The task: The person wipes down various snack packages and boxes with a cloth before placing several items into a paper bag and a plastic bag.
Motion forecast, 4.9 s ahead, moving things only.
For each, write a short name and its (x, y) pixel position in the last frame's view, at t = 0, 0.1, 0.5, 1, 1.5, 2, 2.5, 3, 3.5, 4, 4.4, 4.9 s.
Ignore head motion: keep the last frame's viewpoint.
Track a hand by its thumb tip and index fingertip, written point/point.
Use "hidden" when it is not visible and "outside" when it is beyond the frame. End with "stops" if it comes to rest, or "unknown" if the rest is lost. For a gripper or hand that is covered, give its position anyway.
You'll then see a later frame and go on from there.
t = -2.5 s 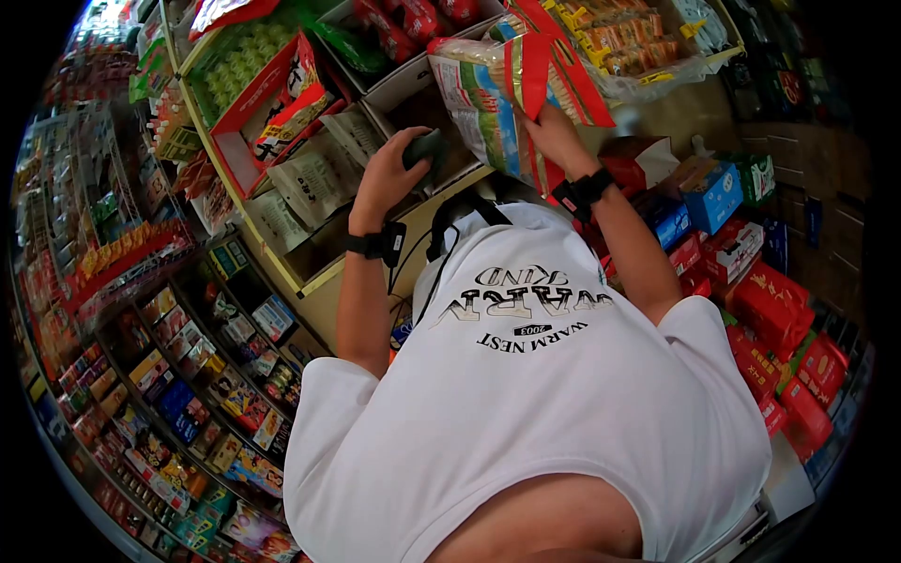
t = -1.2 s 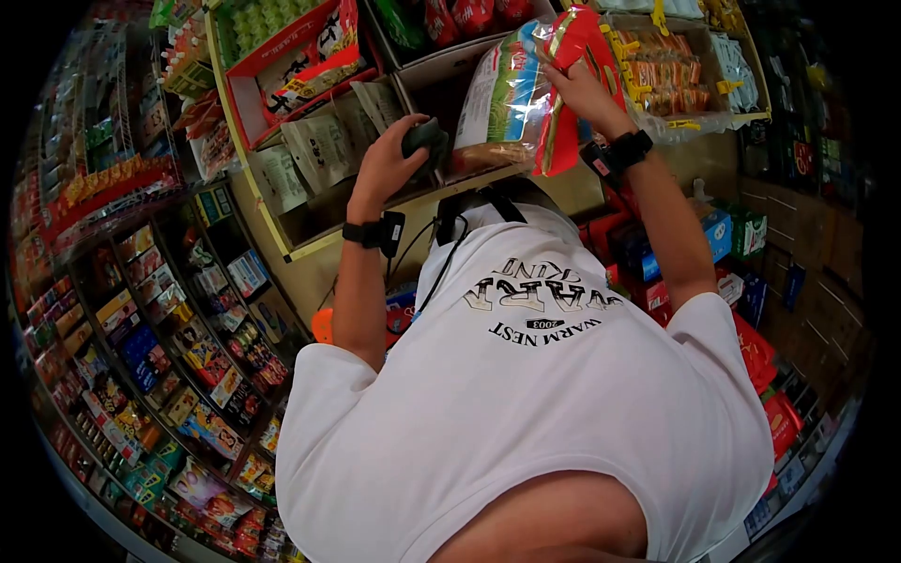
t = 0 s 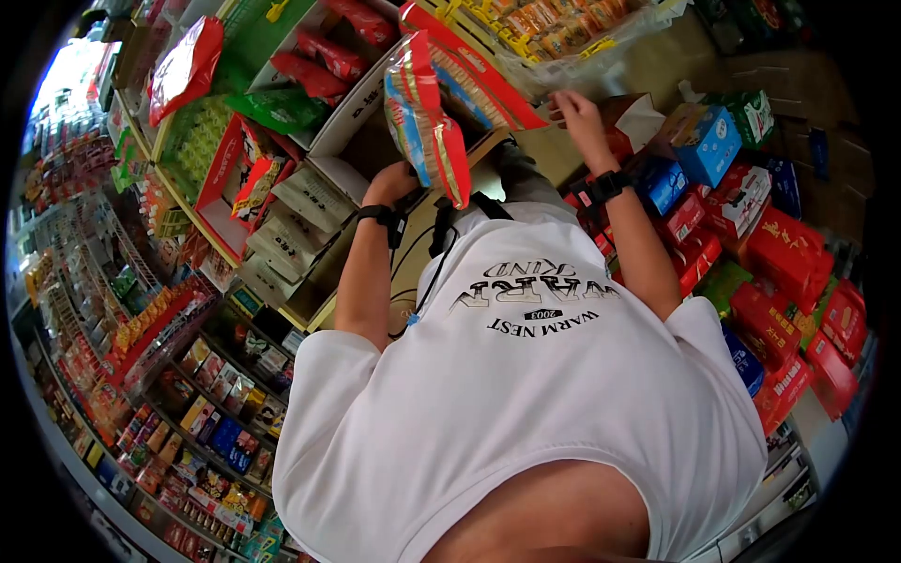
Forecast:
dark green cloth: (412, 172) (412, 172) (410, 175) (408, 178) (386, 170) (485, 46) (514, 52) (457, 22) (482, 50) hidden hidden hidden
left hand: (427, 175)/(419, 167) (435, 168)/(428, 161) (427, 161)/(420, 150) (414, 175)/(396, 166) (393, 163)/(377, 161) (495, 45)/(464, 33) (519, 58)/(502, 35) (458, 30)/(446, 12) (475, 54)/(464, 41) (467, 39)/(459, 20) stops
right hand: (564, 88)/(552, 92) (545, 102)/(537, 100) (546, 101)/(537, 102) (575, 86)/(562, 86) (657, 45)/(647, 62) (624, 7)/(609, 0) (618, 36)/(604, 29) (612, 36)/(599, 30) (614, 38)/(599, 31) (614, 35)/(600, 30) (611, 38)/(597, 31) (602, 47)/(585, 39)

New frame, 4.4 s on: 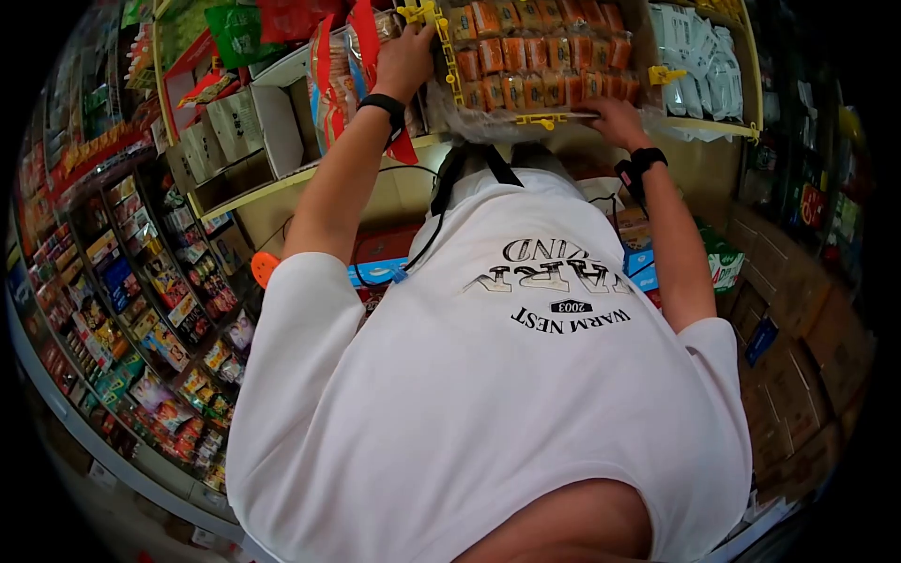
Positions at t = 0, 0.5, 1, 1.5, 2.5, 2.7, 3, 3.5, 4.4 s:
dark green cloth: hidden hidden (436, 57) (439, 78) hidden hidden hidden hidden hidden
left hand: (425, 46)/(433, 26) (422, 46)/(433, 26) (423, 55)/(434, 32) (431, 85)/(442, 62) (421, 45)/(430, 25) (422, 51)/(431, 29) (420, 69)/(425, 57) (419, 67)/(420, 51) (422, 51)/(421, 32)
right hand: (587, 117)/(579, 101) (566, 120)/(556, 102) stops

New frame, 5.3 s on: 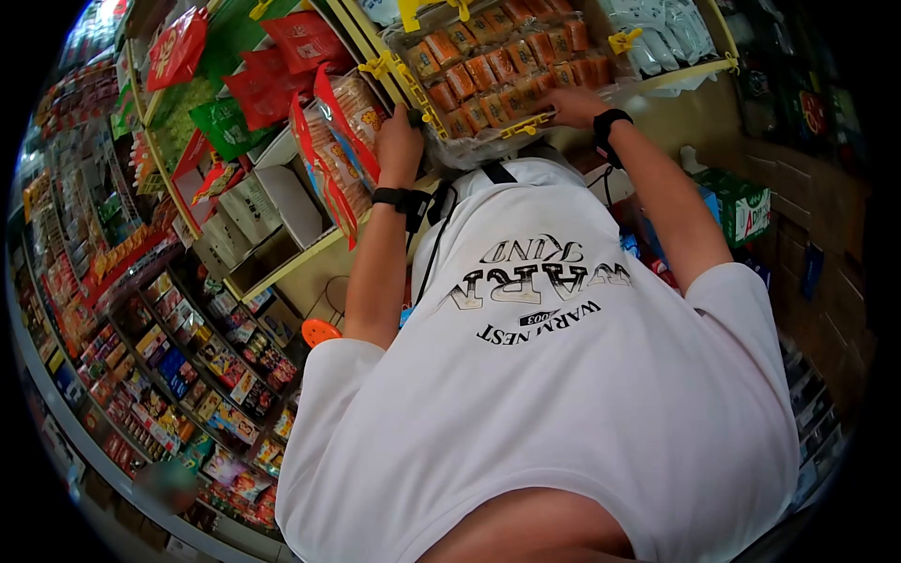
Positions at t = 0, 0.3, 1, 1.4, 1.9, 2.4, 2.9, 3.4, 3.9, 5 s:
dark green cloth: (412, 117) (413, 118) (400, 99) (401, 99) (400, 96) (401, 95) (404, 96) (403, 95) (402, 94) (395, 101)
left hand: (412, 122)/(405, 111) (413, 121)/(405, 109) (405, 104)/(387, 89) (409, 108)/(388, 94) (405, 107)/(386, 92) (406, 106)/(385, 92) (406, 104)/(384, 88) (406, 103)/(383, 88) (406, 103)/(382, 86) (407, 106)/(389, 87)
right hand: (547, 120)/(534, 105) (544, 122)/(542, 104) (528, 69)/(511, 51) (511, 63)/(489, 33) (505, 62)/(488, 32) (435, 72)/(411, 56) (458, 55)/(445, 39) (512, 69)/(498, 57) (509, 75)/(486, 50) (564, 91)/(567, 97)

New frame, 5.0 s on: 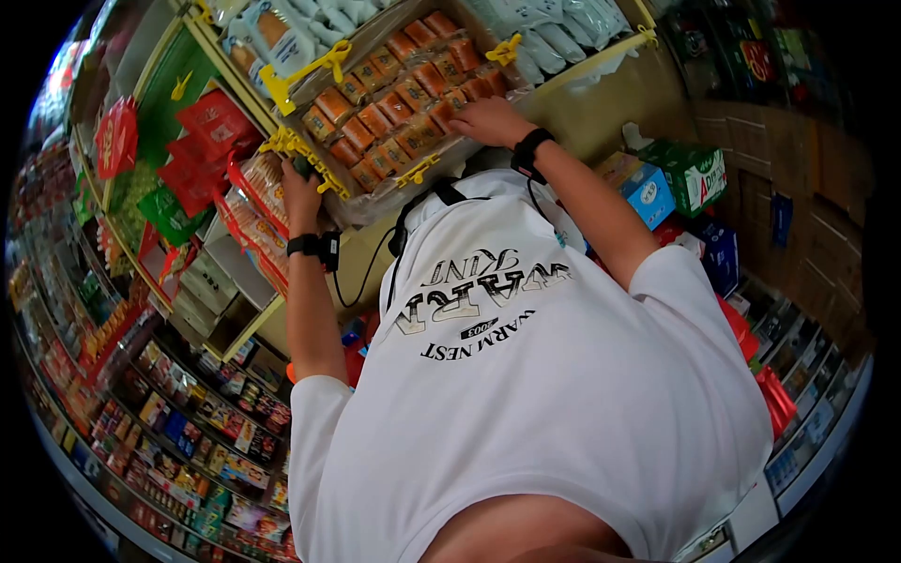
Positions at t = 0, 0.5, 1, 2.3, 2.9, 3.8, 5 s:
dark green cloth: (303, 167) (308, 181) (291, 188) (307, 184) (306, 182) (304, 169) (308, 167)
white and blue bread packet: (277, 38) (277, 38) (277, 38) (277, 38) (277, 38) (282, 40) (283, 20)
left hand: (313, 169)/(295, 154) (324, 179)/(305, 166) (301, 181)/(279, 173) (322, 189)/(294, 179) (318, 182)/(291, 174) (311, 172)/(290, 166) (315, 177)/(291, 164)
right hand: (454, 121)/(463, 123) (457, 103)/(449, 91) (463, 99)/(442, 88) (454, 95)/(462, 94) outside (271, 23)/(285, 8) (272, 12)/outside

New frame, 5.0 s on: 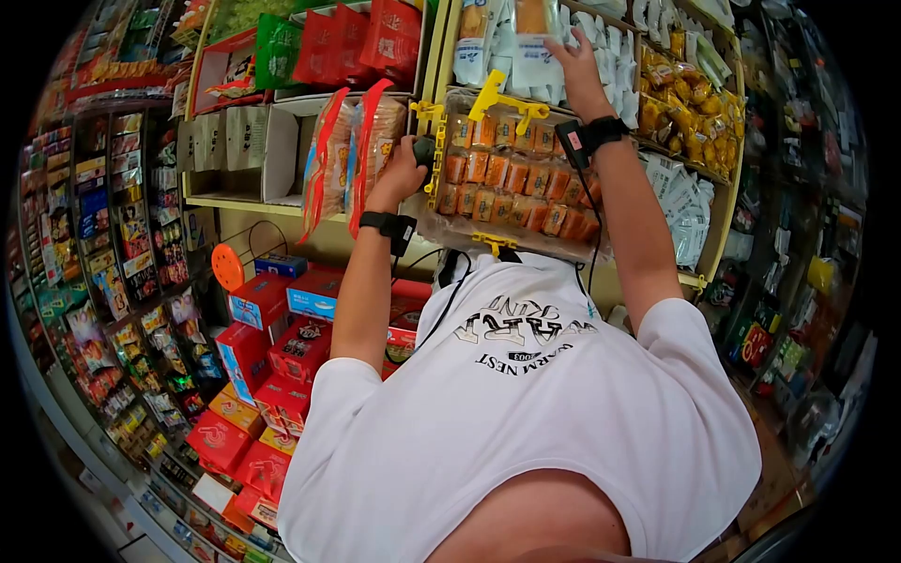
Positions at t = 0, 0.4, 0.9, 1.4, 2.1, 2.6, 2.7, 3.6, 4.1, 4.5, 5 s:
dark green cloth: (422, 151) (423, 159) (418, 165) (436, 178) (695, 324) (718, 323) (718, 317) (751, 317) (776, 276) (780, 238) (791, 227)
left hand: (421, 163)/(413, 134) (418, 174)/(410, 145) (415, 173)/(408, 149) (434, 192)/(417, 151) (686, 325)/(702, 313) (712, 323)/(726, 313) (713, 317)/(725, 307) (749, 317)/(756, 308) (774, 276)/(779, 266) (780, 239)/(781, 224) (792, 231)/(790, 216)
right hand: (547, 40)/(571, 26) (586, 144)/(576, 163) (574, 229)/(571, 224) (609, 271)/(604, 263) (682, 346)/(676, 358) (684, 362)/(681, 364) (690, 363)/(690, 363) (730, 366)/(727, 362) (772, 318)/(770, 314) (788, 258)/(784, 255) (807, 217)/(805, 222)

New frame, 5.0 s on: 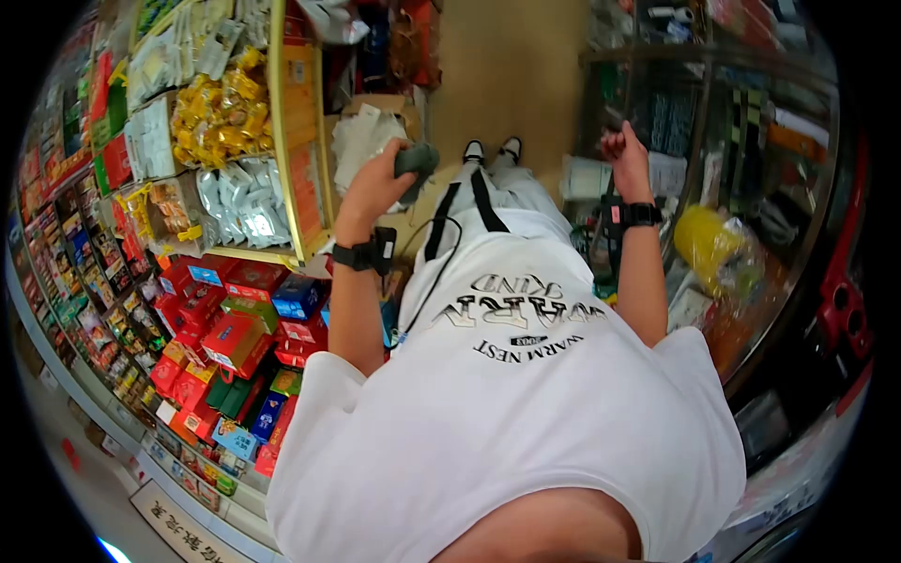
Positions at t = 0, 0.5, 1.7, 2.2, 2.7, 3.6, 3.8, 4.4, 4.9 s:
dark green cloth: (415, 162) (400, 23) outside outside hidden outside stops
left hand: (414, 171)/(408, 143) (400, 21)/(388, 12) outside outside unknown
right hand: (624, 121)/(617, 133) outside unknown

